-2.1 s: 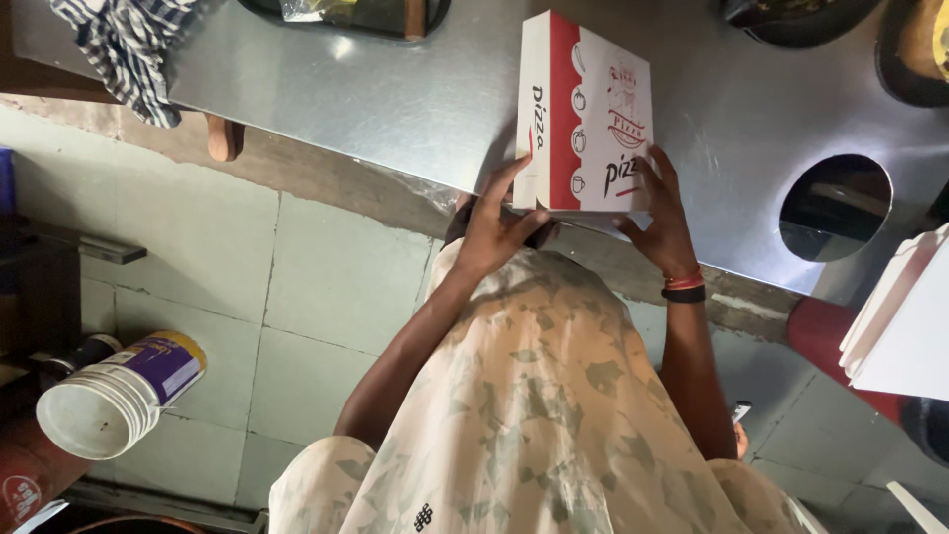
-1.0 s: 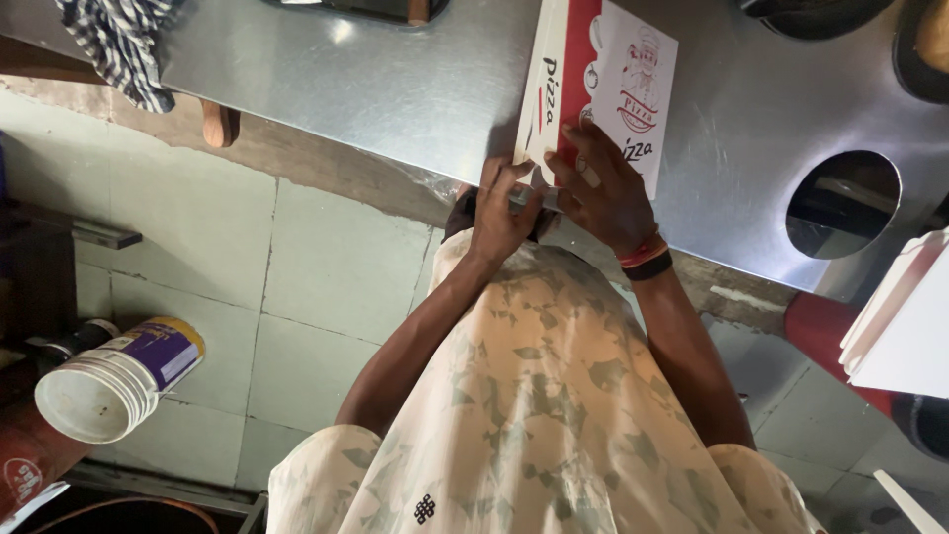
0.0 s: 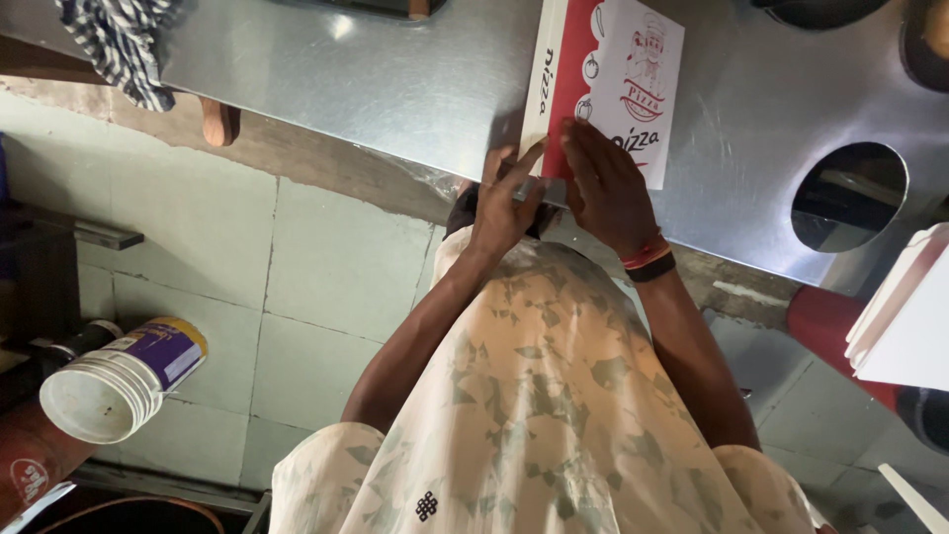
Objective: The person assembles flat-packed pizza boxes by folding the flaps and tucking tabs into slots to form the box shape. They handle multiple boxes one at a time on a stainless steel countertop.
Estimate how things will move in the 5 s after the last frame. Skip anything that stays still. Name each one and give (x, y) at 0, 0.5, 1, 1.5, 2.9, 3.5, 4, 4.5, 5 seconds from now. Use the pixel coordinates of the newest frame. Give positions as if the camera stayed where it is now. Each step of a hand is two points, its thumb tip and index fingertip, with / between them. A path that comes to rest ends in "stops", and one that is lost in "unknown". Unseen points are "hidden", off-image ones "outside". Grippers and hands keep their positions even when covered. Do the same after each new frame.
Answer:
red and white pizza box: (608, 86) (607, 84) (593, 85) (593, 95) (588, 110) (588, 116) (589, 112) (591, 109) (579, 117)
left hand: (545, 183)/(540, 138) (549, 184)/(549, 145) (564, 191)/(571, 160) (568, 194)/(579, 163) (553, 213)/(554, 170) (553, 216)/(557, 170) (553, 216)/(558, 171) (553, 213)/(557, 169) (543, 200)/(545, 150)
right hand: (576, 176)/(563, 134) (569, 170)/(559, 138) (585, 177)/(582, 146) (593, 186)/(592, 150) (584, 199)/(583, 174) (581, 199)/(585, 177) (581, 198)/(584, 177) (580, 196)/(583, 176) (557, 201)/(551, 177)

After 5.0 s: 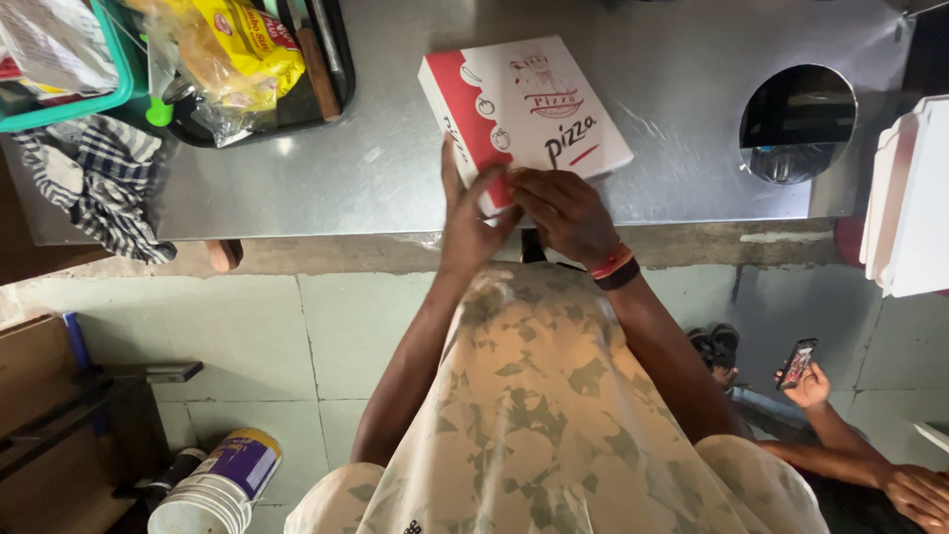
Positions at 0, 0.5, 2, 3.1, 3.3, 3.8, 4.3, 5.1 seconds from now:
red and white pizza box: (526, 119) (500, 137) (480, 69) (493, 214) (490, 214) (481, 212) (467, 208) (449, 189)
left hand: (517, 207)/(503, 160) (389, 177)/(399, 153) (456, 159)/(407, 111) (467, 154)/(469, 127) (464, 152)/(469, 125) (471, 170)/(464, 136) (454, 167)/(453, 146) (445, 256)/(433, 230)
right hand: (528, 207)/(513, 187) (611, 161)/(619, 127) (463, 163)/(450, 110) (494, 171)/(497, 121) (489, 173)/(495, 115) (484, 184)/(488, 122) (502, 194)/(474, 131) (588, 220)/(568, 200)

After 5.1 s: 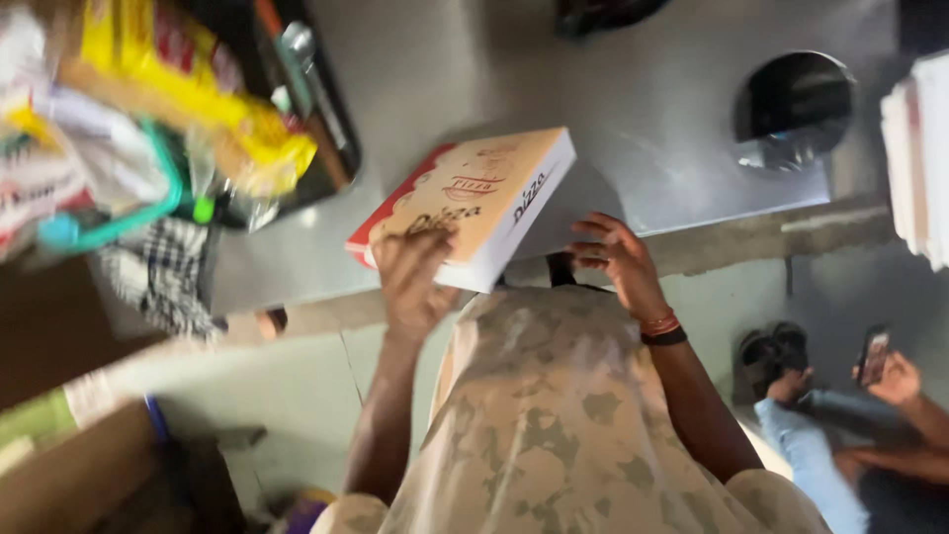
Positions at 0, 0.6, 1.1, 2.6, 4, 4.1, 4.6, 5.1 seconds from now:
red and white pizza box: (467, 203) (719, 169) (774, 205) (811, 241) (806, 280) (805, 283) (814, 255) (827, 204)
left hand: (464, 267)/(452, 243) (677, 244)/(699, 238) (708, 252)/(745, 266) (739, 276)/(770, 297) (735, 288)/(757, 283) (734, 293)/(762, 287) (731, 276)/(778, 259) (728, 294)/(761, 305)
right hand: (612, 234)/(594, 214) (667, 259)/(712, 228) (685, 276)/(734, 258) (692, 286)/(744, 285) (716, 318)/(776, 320) (729, 320)/(801, 322) (708, 291)/(785, 284) (731, 329)/(778, 306)

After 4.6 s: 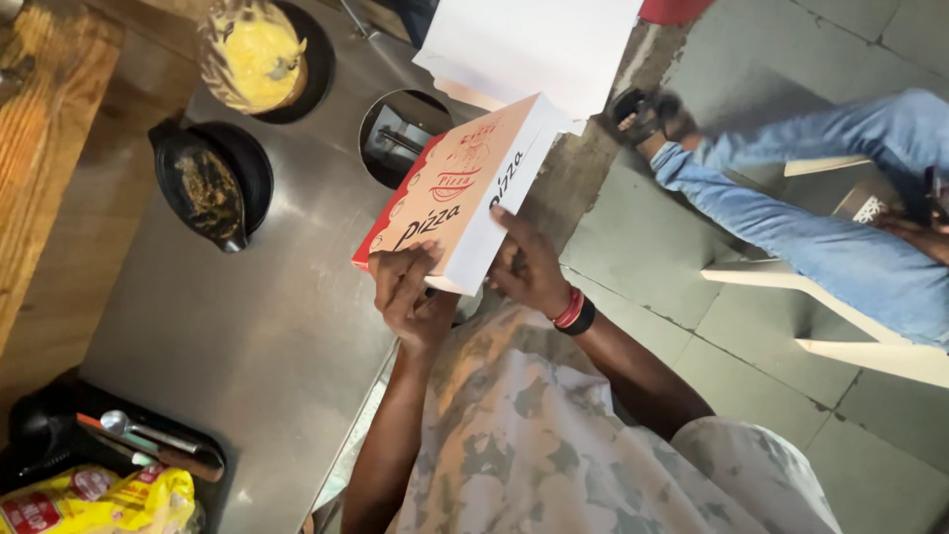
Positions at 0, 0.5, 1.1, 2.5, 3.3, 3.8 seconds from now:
red and white pizza box: (460, 193) (405, 182) (491, 150) (473, 185) (348, 224) (348, 288)
left hand: (464, 265)/(436, 250) (481, 272)/(484, 268) (506, 274)/(477, 249) (467, 302)/(378, 237) (406, 319)/(369, 317) (406, 350)/(392, 339)
right hand: (496, 259)/(497, 205) (520, 277)/(529, 203) (552, 214)/(578, 149) (566, 212)/(568, 145) (444, 288)/(426, 196) (427, 285)/(379, 261)

